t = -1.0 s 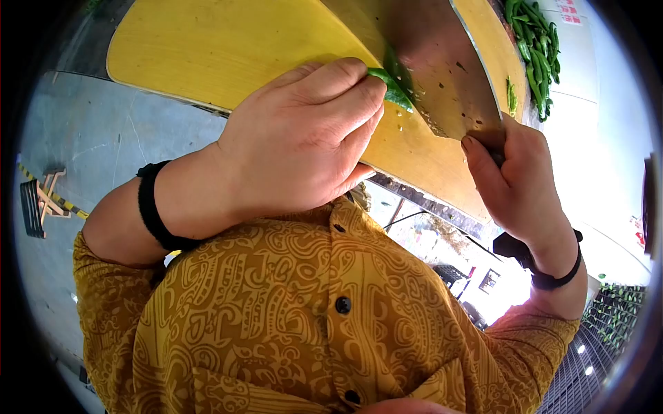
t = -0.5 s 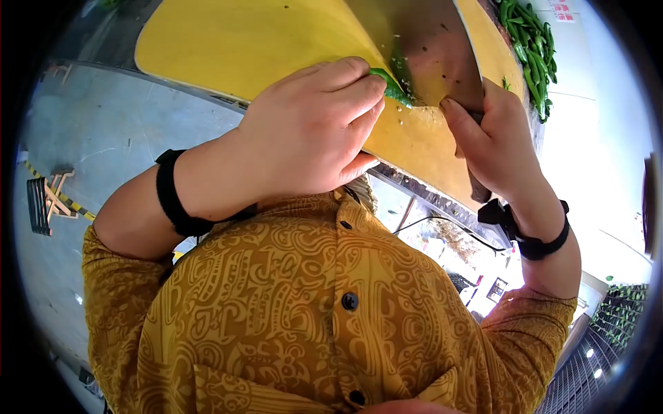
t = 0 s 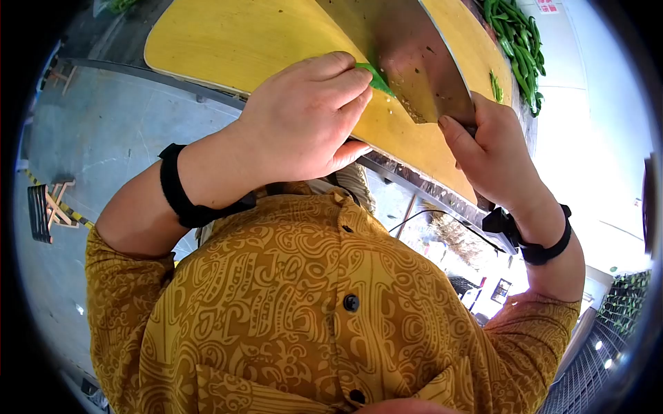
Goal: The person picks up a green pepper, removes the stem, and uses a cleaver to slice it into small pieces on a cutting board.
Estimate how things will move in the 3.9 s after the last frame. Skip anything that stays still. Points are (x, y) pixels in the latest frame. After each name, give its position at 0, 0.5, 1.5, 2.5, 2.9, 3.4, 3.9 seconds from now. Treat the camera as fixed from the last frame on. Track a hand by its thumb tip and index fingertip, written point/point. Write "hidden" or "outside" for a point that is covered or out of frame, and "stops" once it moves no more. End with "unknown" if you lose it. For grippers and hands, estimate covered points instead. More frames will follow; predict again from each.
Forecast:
steel cleaver: (412, 57) (384, 40) (382, 44) (379, 47) (396, 42) (375, 47) (381, 35)
green pepper: (374, 79) (372, 78) (370, 77) (368, 87) (367, 86) (369, 92) (367, 84)
right hand: (443, 123)/(450, 124) (421, 88)/(431, 90) (427, 103)/(436, 107) (422, 106)/(434, 112) (435, 103)/(439, 105) (430, 119)/(441, 126) (423, 96)/(410, 93)

